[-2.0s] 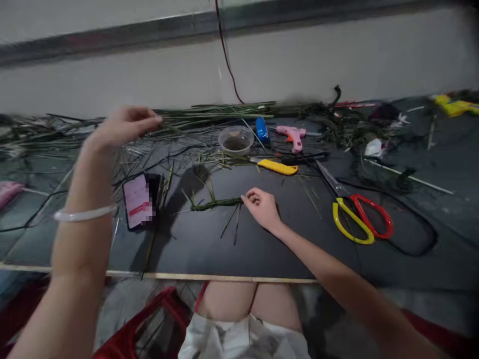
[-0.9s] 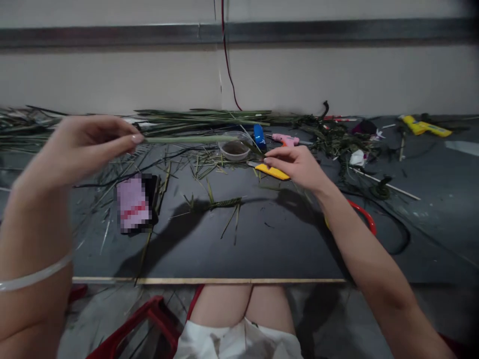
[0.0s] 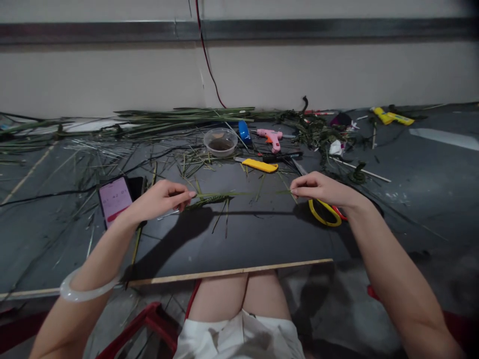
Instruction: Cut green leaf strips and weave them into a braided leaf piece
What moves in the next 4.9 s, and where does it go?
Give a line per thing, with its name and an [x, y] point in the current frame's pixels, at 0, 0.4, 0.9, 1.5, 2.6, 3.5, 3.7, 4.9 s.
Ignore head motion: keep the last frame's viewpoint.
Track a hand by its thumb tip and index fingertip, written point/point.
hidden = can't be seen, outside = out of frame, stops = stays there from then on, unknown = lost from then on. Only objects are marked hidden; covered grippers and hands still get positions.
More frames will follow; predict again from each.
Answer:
narrow green leaf: [236, 192] [249, 220] [245, 205] [249, 205] [267, 195] [237, 135] [227, 74] hidden
long green palm leaf: hidden hidden hidden hidden hidden [163, 23] outside [197, 223]
broad green palm leaves: hidden hidden hidden hidden hidden [172, 17] outside [249, 213]
left hand: [198, 195]/[187, 209] [209, 225]/[202, 238] [195, 201]/[196, 194] [202, 201]/[206, 195] [205, 119]/[206, 115] [145, 36]/[153, 27] outside [217, 190]/[211, 201]
right hand: [290, 193]/[298, 200] [303, 214]/[308, 221] [302, 204]/[300, 205] [255, 205]/[252, 208] [259, 201]/[249, 201] [244, 132]/[231, 132] [207, 89]/[196, 68] [236, 192]/[239, 195]

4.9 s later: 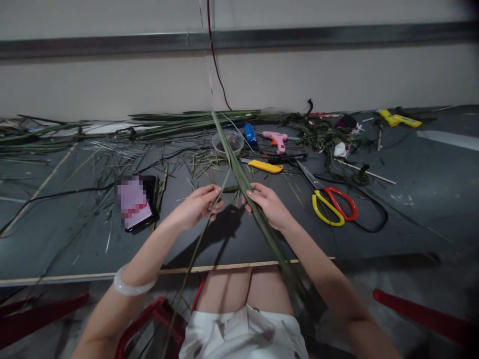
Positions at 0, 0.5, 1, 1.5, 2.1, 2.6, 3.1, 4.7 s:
long green palm leaf: [208, 217] [178, 219] [149, 221] [203, 206] [222, 223] [226, 220] [222, 217] [220, 216]
broad green palm leaves: [256, 209] [333, 238] [308, 72] hidden hidden hidden hidden hidden
right hand: [244, 190]/[247, 193] [341, 236]/[330, 237] [287, 72]/[289, 91] [217, 198]/[214, 198] [239, 210]/[238, 207] [240, 215]/[241, 212] [239, 212]/[241, 212] [263, 168]/[260, 163]

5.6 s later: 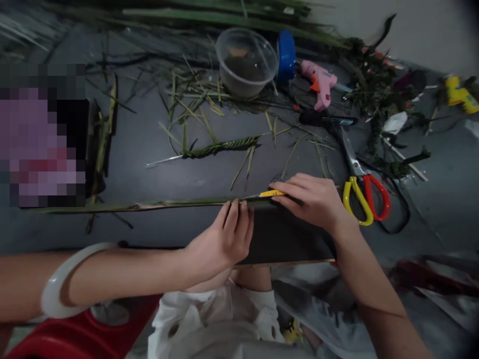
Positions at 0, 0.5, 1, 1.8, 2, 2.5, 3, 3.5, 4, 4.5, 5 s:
long green palm leaf: [198, 203] [206, 202] [212, 202] [209, 203] [208, 202] [210, 203] [202, 203] [204, 201] [210, 202] [213, 200] [215, 199]
yellow utility knife: [286, 193] [284, 191] [282, 193] [283, 193] [284, 194] [283, 190] [281, 191] [287, 190] [294, 189] [300, 189] [310, 189]
right hand: [275, 196]/[271, 187] [279, 195]/[276, 188] [279, 198]/[276, 190] [279, 198]/[271, 191] [280, 198]/[272, 190] [279, 194]/[272, 189] [285, 191]/[272, 190] [287, 189]/[279, 191] [292, 189]/[285, 190] [301, 187]/[299, 189] [309, 189]/[304, 188]

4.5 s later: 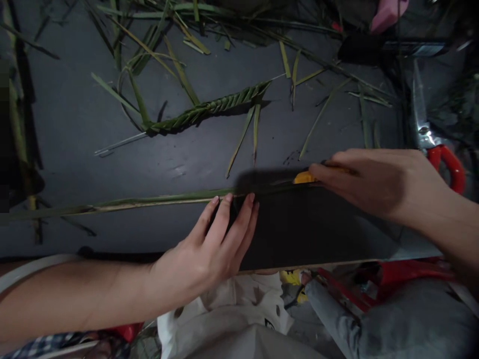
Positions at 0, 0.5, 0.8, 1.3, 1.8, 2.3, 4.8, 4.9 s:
long green palm leaf: [195, 196] [198, 195] [184, 199] [181, 199] [182, 200] [198, 108] [157, 130] [138, 91]
yellow utility knife: [323, 175] [340, 177] [349, 178] [355, 122] stops
left hand: [236, 238]/[258, 210] [238, 240]/[258, 209] [237, 237]/[257, 212] [234, 234]/[255, 210] [236, 237]/[252, 216] [229, 165]/[219, 184] [199, 154]/[182, 197] [199, 153]/[181, 195]
right hand: [326, 173]/[320, 173] [340, 177]/[328, 173] [344, 187]/[332, 177] [347, 155]/[349, 120] [255, 187]/[259, 192] [208, 182]/[227, 169] unknown

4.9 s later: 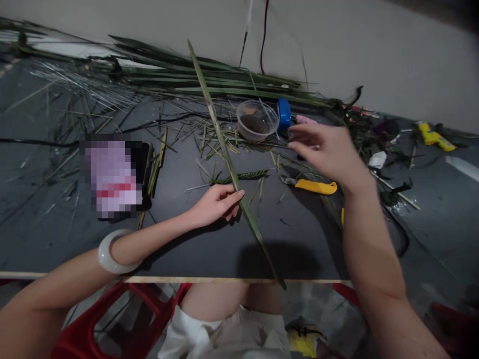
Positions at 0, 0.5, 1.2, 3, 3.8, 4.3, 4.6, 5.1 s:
long green palm leaf: [232, 175] [228, 170] [239, 184] [248, 165] [278, 172] stops
thin green leaf strip: hidden hidden hidden [404, 260] [281, 227] [290, 218] [281, 212] [284, 218]
left hand: [247, 194]/[235, 212] [247, 195]/[241, 205] [241, 200]/[236, 208] [226, 165]/[223, 175] [260, 211]/[259, 213] [227, 229]/[226, 220] [194, 213]/[200, 201] [190, 228]/[187, 204]
right hand: [288, 147]/[286, 133] [242, 206]/[245, 198] [243, 205]/[242, 202] [419, 269]/[398, 260] [294, 234]/[273, 231] [308, 217]/[297, 217] [301, 214]/[292, 214] [293, 221]/[286, 220]

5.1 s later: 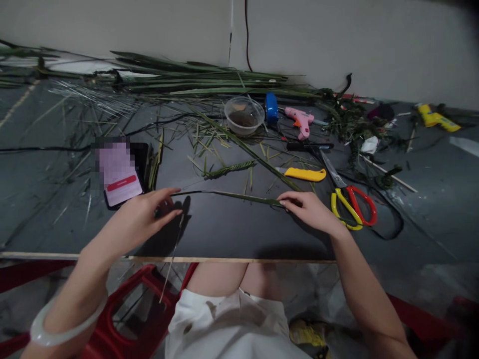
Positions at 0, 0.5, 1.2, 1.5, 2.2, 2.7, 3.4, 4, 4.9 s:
long green palm leaf: [258, 160] [258, 160] [258, 161] [257, 161] [245, 174] [243, 207] [238, 201] stops
thin green leaf strip: [269, 202] [450, 72] hidden hidden hidden hidden hidden hidden hidden
thin pale leaf rib: [176, 244] [183, 259] [195, 267] hidden hidden hidden hidden hidden hidden
left hand: [183, 212]/[182, 193] [175, 244]/[178, 229] [187, 253]/[192, 249] [166, 258]/[167, 263] [229, 232]/[243, 216] [227, 222]/[237, 212] [226, 213]/[239, 209] [221, 210]/[239, 209] [219, 213]/[237, 209]
right hand: [280, 205]/[275, 206] [400, 142]/[400, 137] [267, 166]/[264, 165] [264, 167]/[263, 165] [279, 184]/[277, 186] [270, 209]/[267, 213] [265, 208]/[251, 203] [138, 314]/[138, 266] [275, 190]/[268, 177]

